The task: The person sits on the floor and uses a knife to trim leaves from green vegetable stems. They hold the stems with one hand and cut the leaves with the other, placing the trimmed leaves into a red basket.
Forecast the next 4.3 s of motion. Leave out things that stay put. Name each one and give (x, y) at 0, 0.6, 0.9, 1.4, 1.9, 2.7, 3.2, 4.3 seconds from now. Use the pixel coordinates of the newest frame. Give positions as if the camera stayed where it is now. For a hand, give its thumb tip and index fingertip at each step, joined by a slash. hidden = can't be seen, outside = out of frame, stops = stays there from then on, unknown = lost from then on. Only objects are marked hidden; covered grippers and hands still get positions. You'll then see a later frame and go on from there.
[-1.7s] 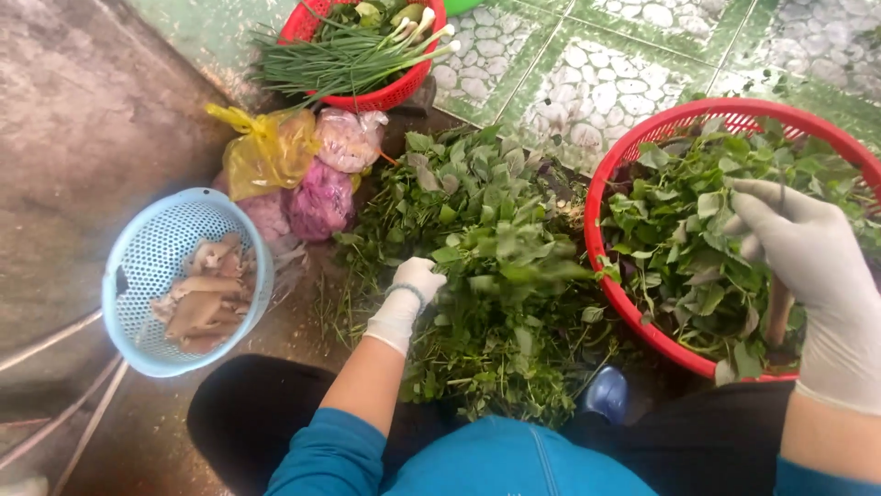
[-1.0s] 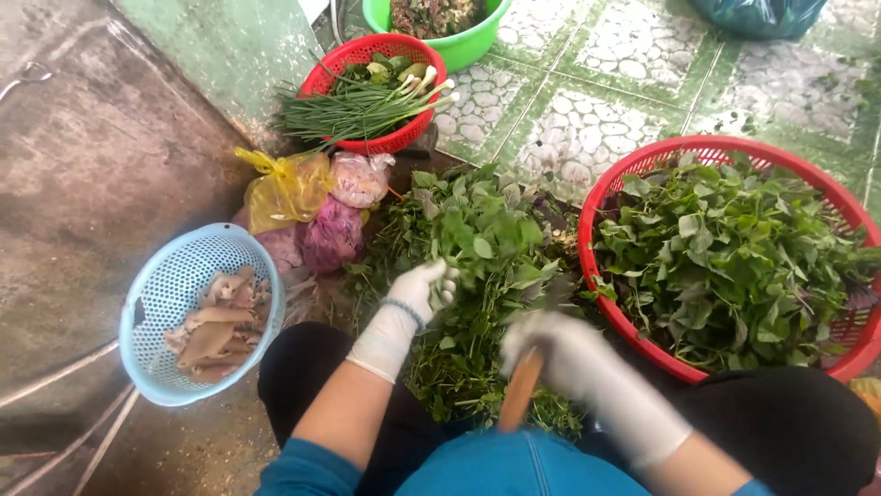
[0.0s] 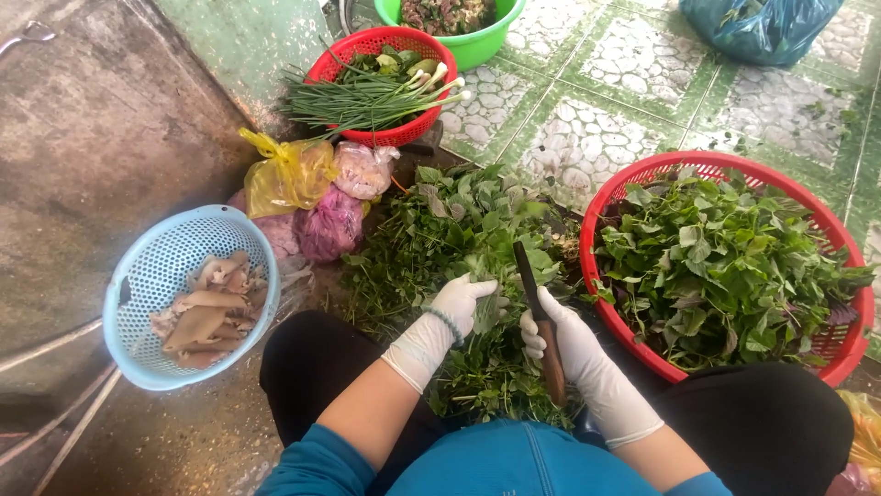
wooden-handled knife: (542, 321) (571, 344) (566, 362) (553, 321) (549, 342) (551, 304) hidden (537, 316)
leafy green stem bunch: (496, 269) (484, 263) (510, 277) (525, 288) (524, 288) (525, 292) hidden hidden
leafy green sprig: hidden hidden hidden hidden hidden hidden (516, 306) (510, 277)
left hand: (501, 282)/(496, 276) (466, 280)/(461, 269) (496, 291)/(488, 273) (524, 316)/(520, 296) (517, 317)/(501, 292) (527, 292)/(511, 283) (490, 335)/(476, 331) (506, 310)/(497, 305)
right hand: (542, 286)/(531, 330) (556, 299)/(550, 288) (532, 312)/(518, 325) (530, 300)/(533, 295) (537, 295)/(518, 293) (522, 322)/(538, 284) (720, 238)/(727, 208) (514, 318)/(517, 321)

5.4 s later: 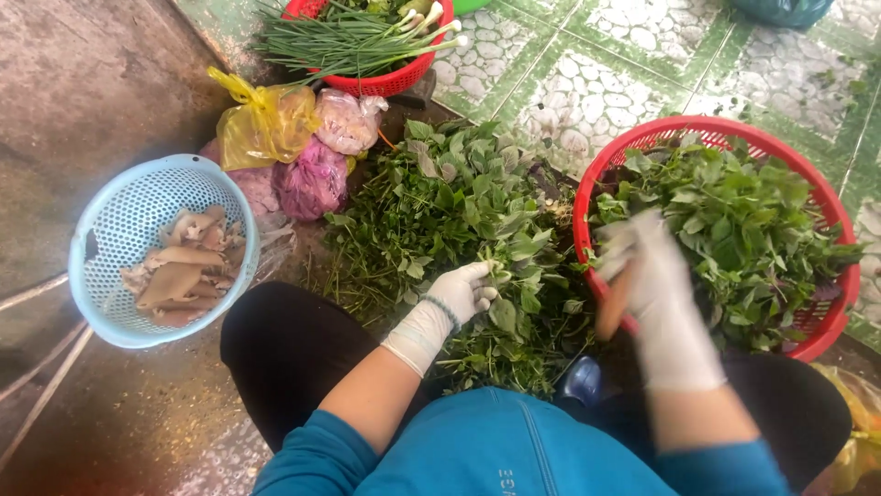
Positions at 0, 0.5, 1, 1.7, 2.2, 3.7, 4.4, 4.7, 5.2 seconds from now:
wooden-handled knife: (624, 280) (527, 320) (573, 326) (541, 331) (537, 293) (564, 278) (624, 316) (636, 303) (659, 279)
green stem with large pale leaves: hidden hidden (491, 272) (530, 227) (549, 257) (586, 244) (625, 212) (642, 206) (657, 201)
left hand: (494, 264)/(498, 263) (486, 267)/(485, 268) (467, 303)/(466, 302) (500, 280)/(492, 269) (504, 290)/(501, 281) (544, 278)/(533, 272) (589, 250)/(584, 247) (598, 244)/(593, 245) (614, 232)/(613, 238)
right hand: (640, 213)/(611, 234) (518, 281)/(511, 303) (558, 280)/(557, 298) (514, 294)/(526, 259) (516, 299)/(555, 234) (551, 280)/(566, 238) (594, 265)/(615, 231) (621, 253)/(640, 219) (659, 242)/(647, 218)

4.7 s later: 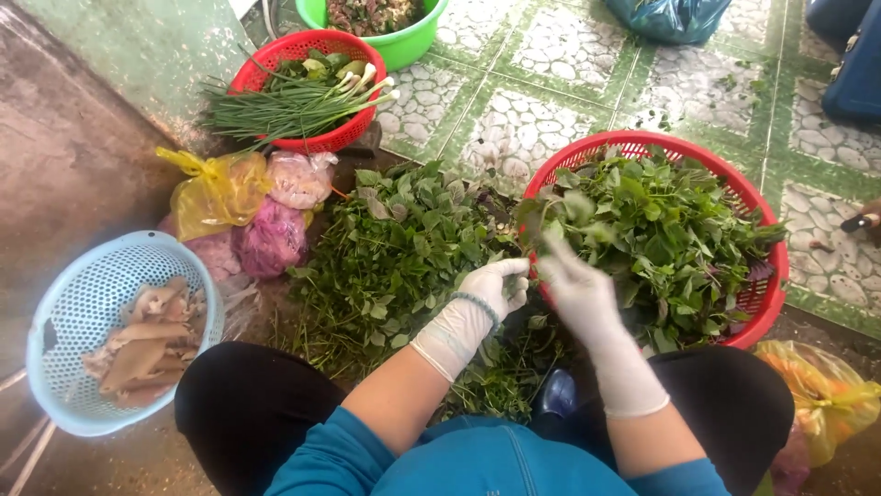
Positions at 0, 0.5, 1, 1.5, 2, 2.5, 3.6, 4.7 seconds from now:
wooden-handled knife: (563, 312) (575, 287) (576, 246) (591, 276) (589, 279) (671, 226) (619, 235) (538, 323)
green stem with large pale leaves: (553, 223) (565, 217) (551, 232) (585, 250) (562, 274) hidden hidden hidden
leafy green stem bunch: hidden hidden hidden hidden hidden (472, 296) (438, 276) (479, 254)
left hand: (527, 263)/(525, 264) (538, 250)/(540, 255) (523, 250)/(523, 256) (524, 276)/(519, 273) (540, 300)/(529, 293) (449, 335)/(433, 330) (409, 340)/(406, 333) (454, 290)/(447, 283)
right hand: (536, 269)/(546, 235) (568, 253)/(556, 233) (562, 252)/(572, 224) (600, 227)/(590, 278) (572, 216)/(596, 248) (682, 180)/(665, 205) (606, 204)/(595, 209) (487, 298)/(472, 279)

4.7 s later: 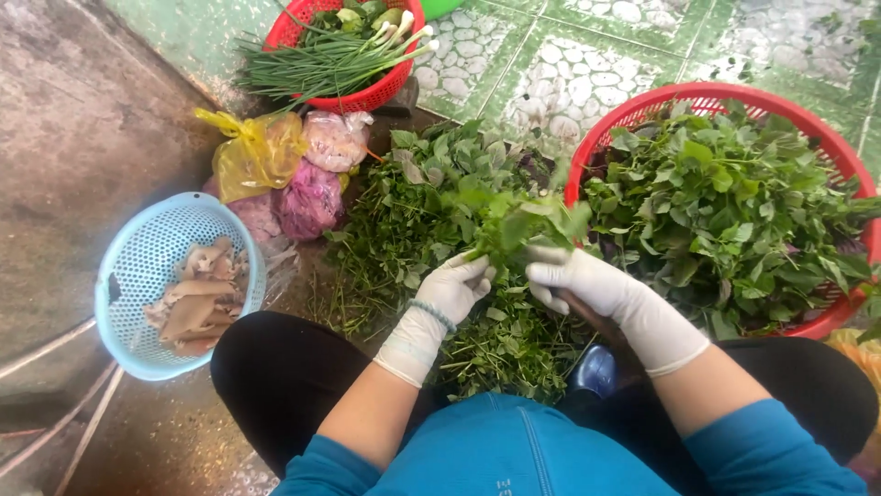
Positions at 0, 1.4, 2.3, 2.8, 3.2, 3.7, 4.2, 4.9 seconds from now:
wooden-handled knife: (578, 300) (675, 243) (722, 246) (803, 201) (744, 207) (775, 219) (788, 199) (737, 245)
leafy green stem bunch: (516, 223) (635, 171) (717, 138) (675, 162) (708, 154) (684, 164) (688, 161) (635, 293)
left hand: (489, 260)/(480, 252) (594, 184)/(590, 189) (692, 147)/(681, 153) (640, 162)/(639, 155) (675, 165)/(676, 155) (663, 169)/(659, 163) (672, 150)/(668, 157) (583, 299)/(582, 307)
right hand: (523, 272)/(508, 250) (684, 187)/(661, 245) (733, 158)/(754, 141) (794, 143)/(783, 164) (717, 173)/(727, 136) (739, 165)/(750, 127) (773, 143)/(754, 121) (682, 207)/(713, 254)

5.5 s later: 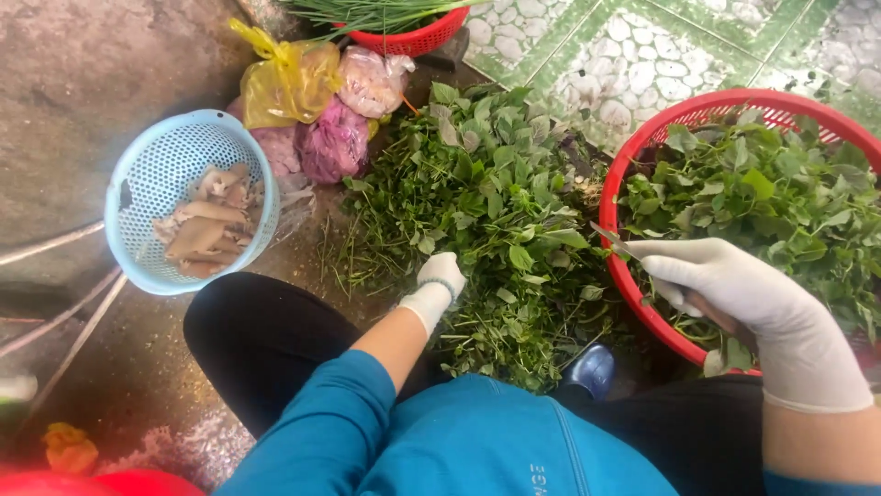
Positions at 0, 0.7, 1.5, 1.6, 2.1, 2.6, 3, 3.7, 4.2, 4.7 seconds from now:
wooden-handled knife: (674, 285) (677, 298) (649, 259) (643, 258) (665, 288) (798, 245) (735, 252) (751, 262) (770, 214) (680, 236)
long branching leafy stem: (489, 227) (492, 165) (623, 135) (618, 147) (630, 160) (616, 162) (675, 196) (653, 181) (687, 210) (670, 216)
left hand: (466, 280)/(455, 277) (484, 228)/(482, 221) (567, 231)/(557, 229) (575, 234)/(565, 231) (579, 236)/(570, 234) (589, 231)/(585, 229) (591, 240)/(586, 235) (606, 233)/(604, 231) (638, 231)/(637, 231) (638, 223)/(639, 226)
right hand: (647, 265)/(622, 246) (631, 270)/(605, 249) (626, 229)/(611, 214) (627, 229)/(609, 220) (627, 224)/(631, 242) (810, 180)/(777, 187) (721, 209)/(710, 238) (739, 209)/(720, 235) (783, 151)/(759, 184) (637, 219)/(668, 206)

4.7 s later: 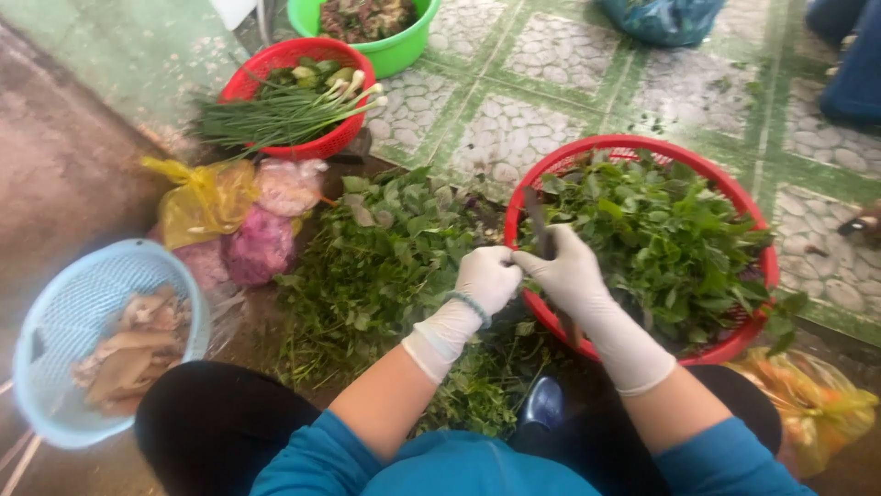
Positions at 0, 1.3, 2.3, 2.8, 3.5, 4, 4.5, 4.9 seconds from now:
wooden-handled knife: (551, 262) (643, 258) (566, 223) (525, 283) (524, 265) (594, 216) (458, 293) (509, 277)
long branching leafy stem: (540, 248) (516, 333) hidden hidden hidden hidden hidden hidden
small leafy green sprig: hidden hidden (386, 312) (412, 289) hidden hidden hidden hidden
small leafy green sprig: hidden hidden hidden hidden hidden (415, 274) (419, 239) (481, 251)
left hand: (518, 259)/(522, 261) (485, 346)/(492, 347) (370, 312)/(371, 317) (410, 287)/(403, 270) (460, 313)/(446, 282) (398, 284)/(405, 287) (394, 249)/(395, 244) (464, 268)/(462, 261)
right hand: (513, 256)/(537, 240) (624, 198)/(630, 190) (541, 201)/(542, 190) (485, 249)/(481, 235) (501, 207)/(498, 235) (606, 166)/(586, 186) (437, 266)/(438, 296) (485, 217)/(483, 251)

